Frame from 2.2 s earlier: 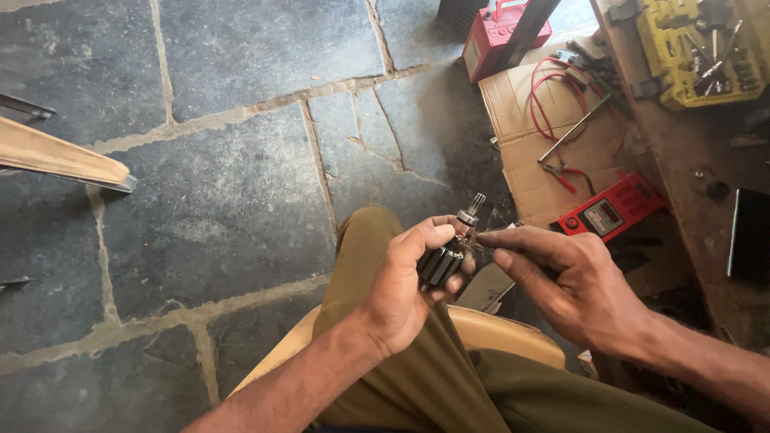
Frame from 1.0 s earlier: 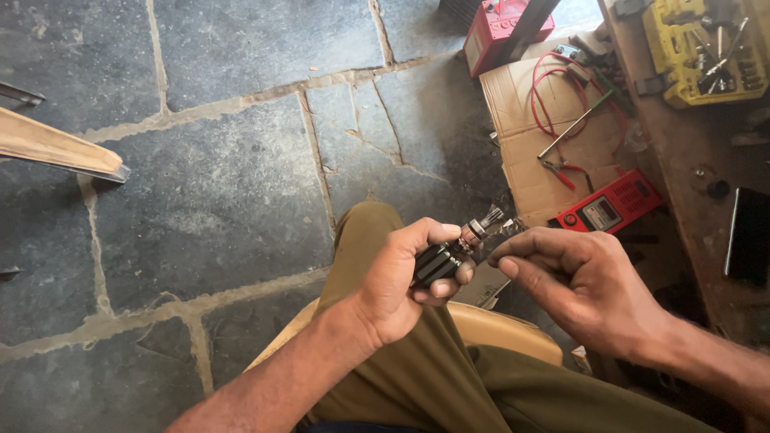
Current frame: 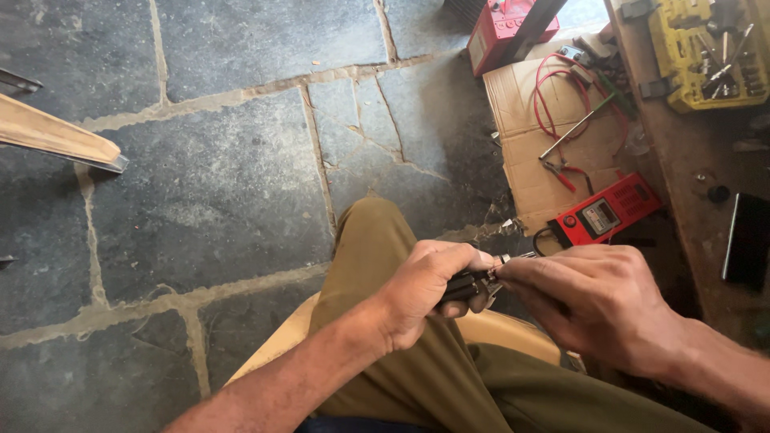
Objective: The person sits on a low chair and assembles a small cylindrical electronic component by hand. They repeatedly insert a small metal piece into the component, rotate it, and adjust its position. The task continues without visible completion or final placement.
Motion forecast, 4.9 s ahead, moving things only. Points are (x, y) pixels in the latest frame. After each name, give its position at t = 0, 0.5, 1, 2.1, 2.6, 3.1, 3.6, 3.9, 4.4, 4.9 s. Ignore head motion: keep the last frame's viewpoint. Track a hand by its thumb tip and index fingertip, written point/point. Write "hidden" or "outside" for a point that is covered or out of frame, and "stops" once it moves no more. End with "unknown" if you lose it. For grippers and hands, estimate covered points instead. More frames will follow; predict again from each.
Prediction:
small black motor armature: (472, 280) (474, 283) (477, 270) (482, 285) (489, 293) (497, 300) (441, 249) (447, 254) (463, 272) (475, 293)
left hand: (482, 252)/(496, 277) (483, 252)/(497, 284) (502, 284)/(489, 262) (484, 292)/(465, 283) (487, 297)/(493, 271) (491, 309)/(497, 274) (437, 226)/(454, 225) (444, 229)/(460, 235) (468, 241)/(477, 258) (486, 268)/(490, 282)
right hand: (518, 296)/(507, 267) (514, 279)/(504, 258) (510, 266)/(506, 249) (500, 269)/(496, 263) (506, 278)/(499, 270) (499, 279)/(494, 273) (506, 259)/(494, 256) (508, 275)/(494, 264) (502, 292)/(495, 269) (516, 281)/(502, 268)

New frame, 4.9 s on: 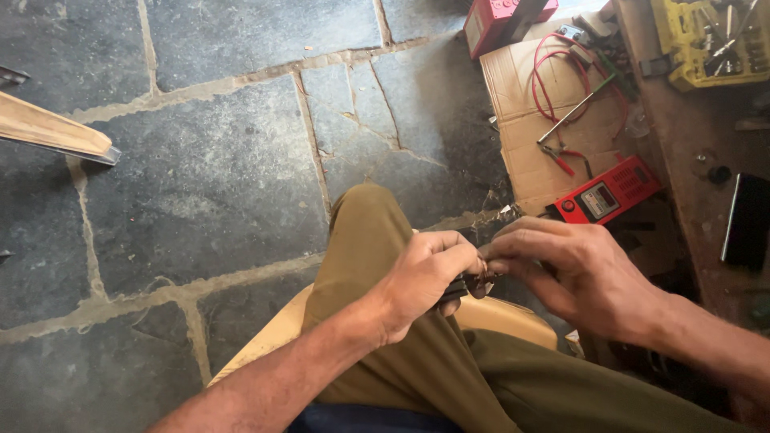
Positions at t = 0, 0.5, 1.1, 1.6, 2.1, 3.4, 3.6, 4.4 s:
small black motor armature: (466, 283) (470, 271) (472, 275) (473, 277) (475, 276) (470, 253) (450, 253) (456, 257)
left hand: (476, 258)/(481, 271) (490, 279)/(477, 265) (475, 289)/(465, 265) (474, 286)/(465, 268) (475, 290)/(469, 265) (476, 249)/(482, 242) (447, 224)/(461, 235) (458, 233)/(467, 241)
right hand: (507, 270)/(491, 257) (506, 268)/(497, 252) (499, 277)/(486, 256) (497, 282)/(486, 263) (499, 278)/(487, 259) (494, 254)/(483, 260) (499, 255)/(493, 247) (496, 268)/(480, 237)

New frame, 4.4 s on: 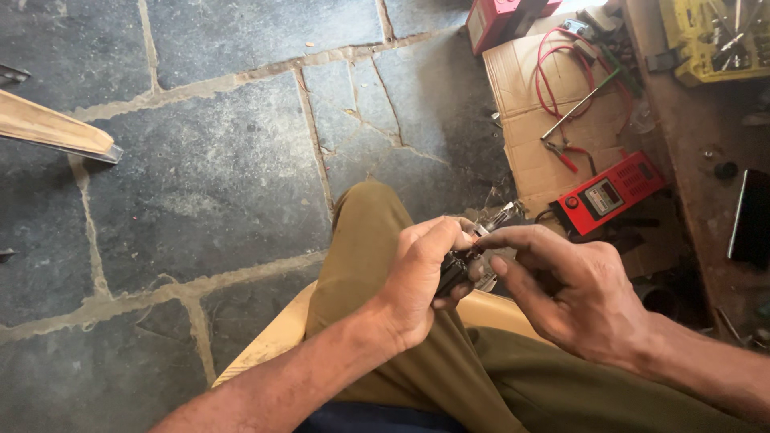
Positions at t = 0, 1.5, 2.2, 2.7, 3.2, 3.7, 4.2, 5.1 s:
small black motor armature: (461, 257) (453, 245) (478, 261) (476, 262) (472, 268) (476, 273) (482, 272) (486, 278)
left hand: (463, 233)/(472, 242) (449, 222)/(460, 225) (479, 246)/(483, 251) (485, 260)/(490, 262) (501, 279)/(482, 247) (490, 287)/(475, 258) (487, 283)/(475, 250) (484, 288)/(490, 214)
right hand: (501, 269)/(486, 238) (499, 266)/(487, 248) (521, 299)/(500, 266) (513, 274)/(498, 257) (516, 272)/(502, 253) (514, 278)/(498, 253) (513, 276)/(501, 257) (507, 280)/(496, 262)

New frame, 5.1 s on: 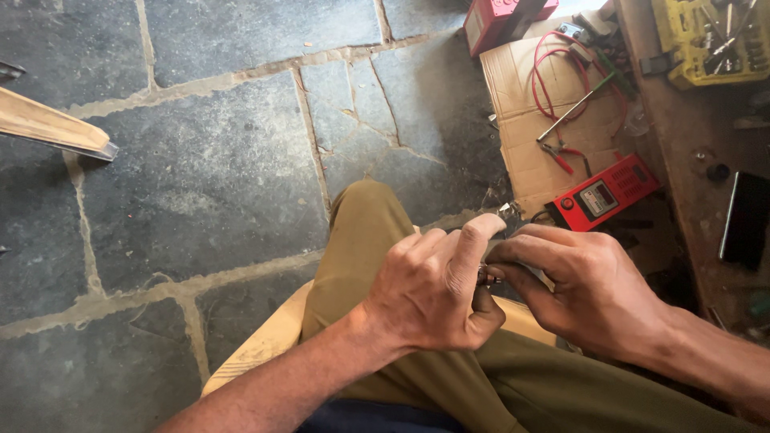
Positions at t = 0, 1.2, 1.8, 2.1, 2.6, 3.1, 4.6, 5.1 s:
small black motor armature: (485, 275) (486, 277) (489, 287) (479, 281) (462, 258) (473, 285) hidden hidden
left hand: (483, 286)/(490, 213) (477, 281)/(495, 210) (486, 297)/(504, 249) (490, 294)/(496, 263) (462, 244)/(476, 242) (484, 257)/(486, 278) unknown
right hand: (506, 278)/(494, 260) (504, 279)/(498, 262) (500, 269)/(496, 268) (503, 266)/(494, 271) (502, 281)/(494, 271) (545, 315)/(503, 272) (330, 419)/(320, 401) (318, 410)/(321, 396)

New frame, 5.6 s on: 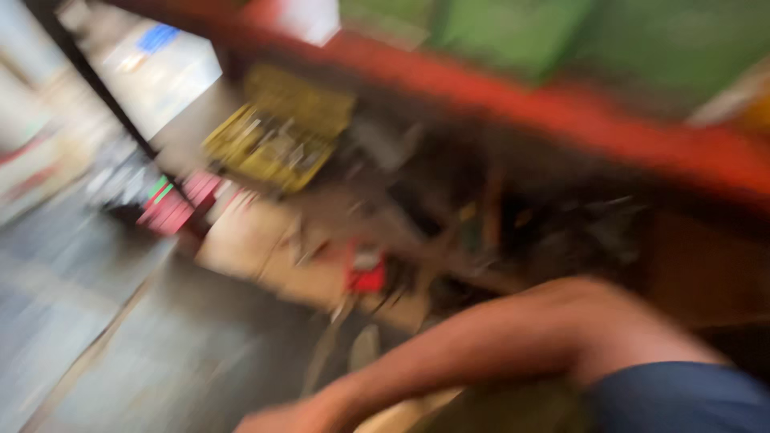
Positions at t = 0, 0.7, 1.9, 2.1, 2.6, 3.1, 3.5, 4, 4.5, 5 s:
small black motor armature: hidden (421, 335) (395, 319) (398, 329) (400, 328) (403, 325) (403, 326) (409, 322) stops
left hand: (296, 410)/(274, 393) (432, 339)/(421, 313) (392, 296)/(404, 295) (400, 297)/(411, 303) (400, 296)/(414, 312) (429, 329)/(427, 320) (422, 323)/(411, 308) (417, 331)/(403, 311) (420, 335)/(401, 304) (418, 333)/(401, 320)
right hand: outside (430, 314)/(430, 318) (441, 325)/(439, 314) (459, 327)/(424, 304) (435, 307)/(426, 301) (435, 311)/(426, 302) (426, 317)/(422, 308) (426, 322)/(419, 310) (428, 324)/(419, 311) (427, 317)/(422, 310)

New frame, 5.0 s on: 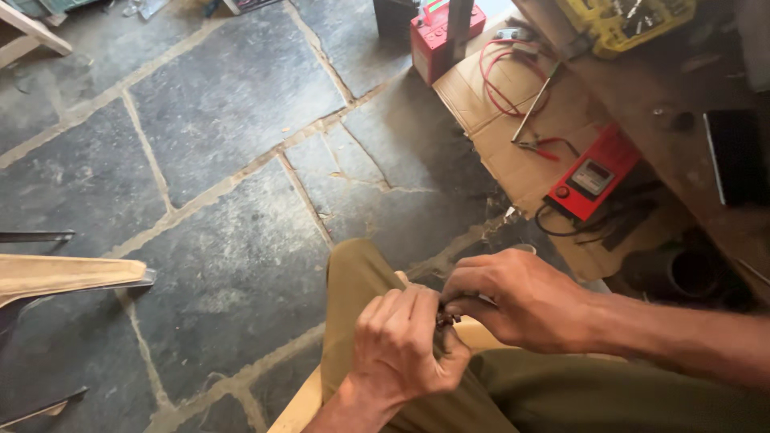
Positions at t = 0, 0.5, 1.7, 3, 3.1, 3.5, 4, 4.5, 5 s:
small black motor armature: (443, 319) (445, 322) (452, 326) (420, 317) (427, 322) (437, 315) (445, 315) (451, 311) (457, 314)
left hand: (448, 328)/(432, 314) (450, 331)/(435, 312) (459, 338)/(452, 280) (419, 287)/(432, 289) (429, 289)/(440, 294) (443, 279)/(454, 301) (440, 272)/(463, 304) (478, 318)/(467, 304) (471, 315)/(459, 301)
right hand: (458, 312)/(453, 305) (460, 314)/(454, 304) (467, 314)/(466, 308) (465, 317)/(451, 302) (479, 323)/(463, 309) (495, 305)/(462, 281) (483, 304)/(471, 292) (479, 294)/(472, 286) (474, 300)/(467, 288)

